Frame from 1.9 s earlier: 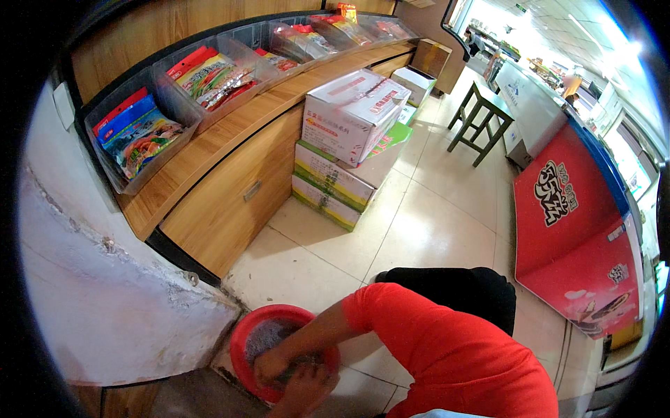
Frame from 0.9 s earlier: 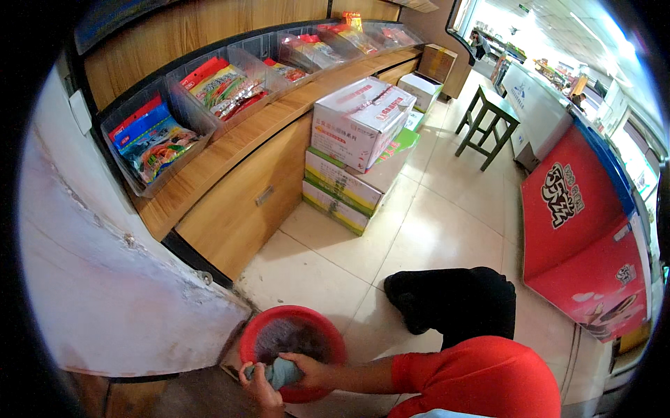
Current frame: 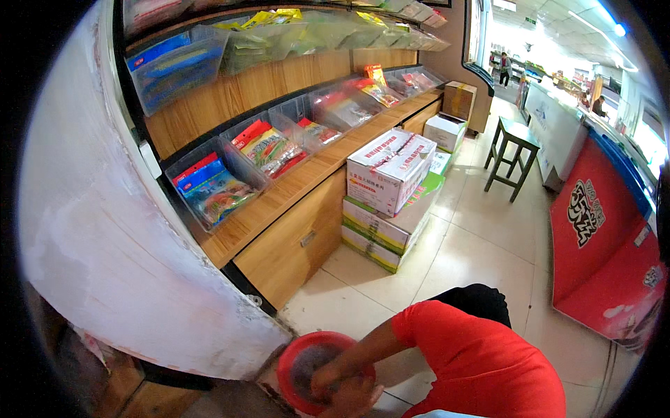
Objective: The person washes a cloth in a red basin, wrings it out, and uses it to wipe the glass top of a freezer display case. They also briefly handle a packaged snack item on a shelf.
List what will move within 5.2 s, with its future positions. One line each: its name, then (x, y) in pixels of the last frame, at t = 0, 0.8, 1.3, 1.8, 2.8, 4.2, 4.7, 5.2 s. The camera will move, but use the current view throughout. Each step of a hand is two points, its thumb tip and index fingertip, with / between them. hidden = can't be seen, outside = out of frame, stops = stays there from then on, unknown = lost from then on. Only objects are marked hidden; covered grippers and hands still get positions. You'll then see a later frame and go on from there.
gray-green cleaning cloth: (335, 388) hidden hidden hidden hidden (381, 399) (505, 184) (543, 125)
left hand: (377, 388)/(377, 379) (383, 371)/(380, 365) (377, 365)/(378, 358) (370, 368)/(372, 361) (362, 371)/(363, 363) (335, 401)/(334, 395) (495, 228)/(478, 243) (564, 155)/(557, 161)
right hand: (311, 395)/(313, 396) (342, 397)/(344, 395) (340, 397)/(340, 393) (331, 396)/(331, 393) (331, 394)/(329, 391) (373, 397)/(379, 400) (550, 127)/(534, 161) (550, 109)/(549, 131)

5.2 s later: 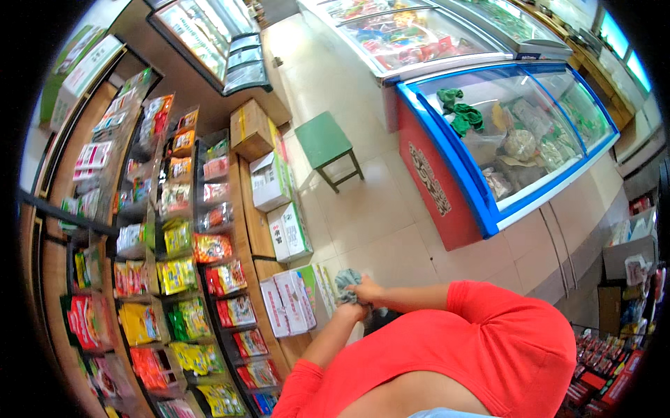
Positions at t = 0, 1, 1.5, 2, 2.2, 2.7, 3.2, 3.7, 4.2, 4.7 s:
gray-green cleaning cloth: (349, 286) (378, 96) (368, 92) (368, 40) (379, 25) outside (400, 35) (392, 52) (431, 37) (419, 28)
left hand: (373, 309)/(372, 302) (349, 132)/(357, 140) (351, 93)/(361, 92) (359, 44)/(361, 45) (365, 18)/(366, 18) outside (393, 34)/(398, 29) (380, 53)/(386, 47) (435, 32)/(438, 27) (414, 25)/(416, 20)
right hand: (346, 287)/(355, 283) (382, 91)/(379, 97) (358, 75)/(351, 80) (378, 30)/(377, 35) (395, 18)/(397, 20) (406, 1)/outside (398, 41)/(408, 38) (381, 56)/(393, 52) (436, 35)/(445, 33) (413, 25)/(422, 23)

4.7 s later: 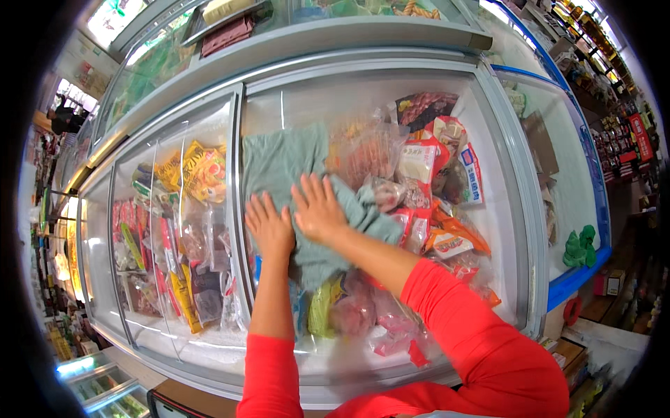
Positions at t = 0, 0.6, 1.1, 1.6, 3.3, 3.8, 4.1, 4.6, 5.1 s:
gray-green cleaning cloth: (306, 199) (287, 137) (449, 116) (458, 142) (415, 300) (405, 301) (408, 301) (484, 294) (495, 286)
left hand: (284, 205)/(263, 190) (265, 106)/(246, 118) (453, 87)/(442, 76) (470, 114)/(467, 105) (388, 301)/(395, 287) (373, 306)/(380, 289) (383, 307)/(392, 283) (483, 278)/(491, 260) (509, 265)/(524, 245)
right hand: (296, 212)/(296, 184) (463, 254)/(470, 223) (461, 259)/(469, 225) (459, 255)/(470, 224) (513, 313)/(530, 297) (507, 310)/(526, 296) (509, 310)/(526, 296) (548, 310)/(554, 299) (533, 314)/(537, 307)

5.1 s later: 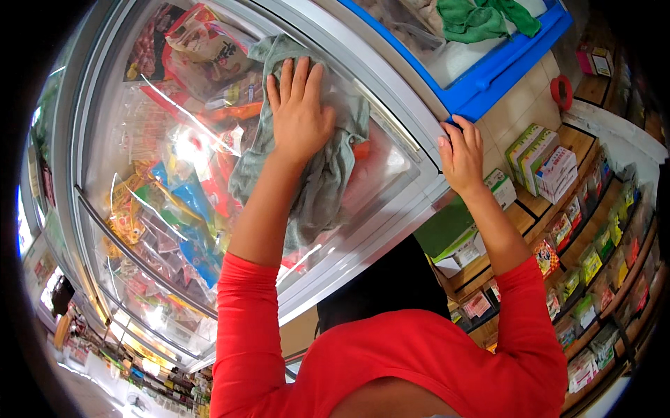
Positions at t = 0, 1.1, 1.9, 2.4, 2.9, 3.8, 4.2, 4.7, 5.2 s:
gray-green cleaning cloth: (306, 152) (332, 197) (251, 290) (241, 315) (226, 345) (202, 340) (188, 342) (171, 304) (220, 309)
left hand: (322, 104)/(319, 66) (409, 207)/(419, 190) (290, 304)/(291, 301) (259, 333)/(257, 332) (220, 334)/(209, 332) (206, 335)/(194, 335) (194, 338)/(186, 340) (174, 298)/(161, 294) (198, 334)/(192, 330)
right hand: (439, 140)/(446, 125) (446, 135)/(450, 122) (467, 108)/(471, 96) (342, 180)/(334, 157) (231, 296)/(214, 287) (208, 348)/(197, 341) (192, 353)/(188, 349) (164, 304)/(158, 297) (213, 306)/(211, 298)

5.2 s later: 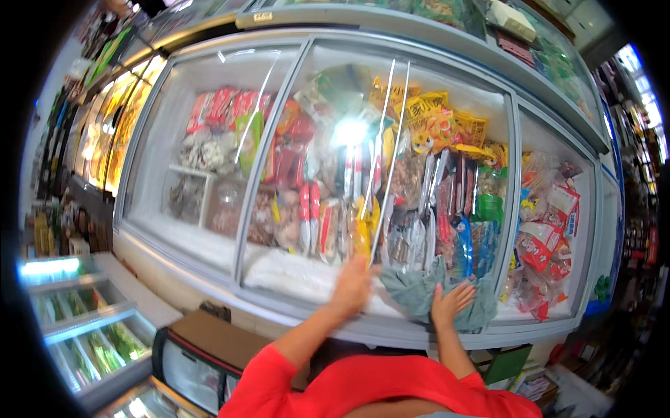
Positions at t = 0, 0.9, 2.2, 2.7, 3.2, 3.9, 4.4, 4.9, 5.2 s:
gray-green cleaning cloth: (440, 296) (367, 129) (320, 71) (293, 143) (272, 268) (285, 292) (402, 324) (445, 325) (455, 319)
left hand: (368, 282)/(375, 270) (251, 226)/(245, 208) (253, 231)/(247, 211) (255, 224)/(250, 207) (243, 218)/(244, 204) (242, 253)/(239, 238) (239, 241)/(236, 227) (236, 237)/(233, 227) (238, 244)/(238, 237)
right hand: (439, 286)/(467, 283) (370, 120)/(378, 104) (317, 49)/(325, 32) (287, 132)/(284, 109) (266, 281)/(254, 259) (291, 307)/(278, 294) (430, 334)/(433, 319) (484, 317)/(493, 312) (493, 308)/(492, 308)

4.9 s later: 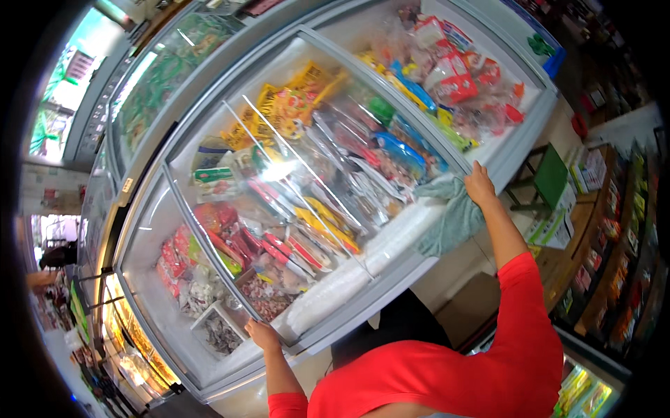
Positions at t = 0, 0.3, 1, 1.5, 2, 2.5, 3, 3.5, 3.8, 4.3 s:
gray-green cleaning cloth: (452, 214) (456, 201) (470, 199) (363, 202) (305, 317) (260, 339) (200, 345) (218, 290) (258, 340) (188, 207)
left hand: (259, 322)/(251, 318) (266, 324)/(260, 320) (267, 323)/(257, 314) (269, 325)/(258, 314) (277, 327)/(265, 317) (237, 376)/(228, 373) (237, 380)/(230, 376) (242, 378)/(236, 372) (234, 376)/(221, 370) (215, 368)/(189, 356)
right hand: (471, 176)/(474, 164) (469, 161)/(471, 161) (477, 160)/(481, 155) (362, 174)/(353, 157) (309, 317)/(293, 300) (266, 345)/(247, 326) (205, 354)/(191, 343) (224, 297)/(212, 279) (262, 342)/(251, 325) (188, 212)/(182, 190)

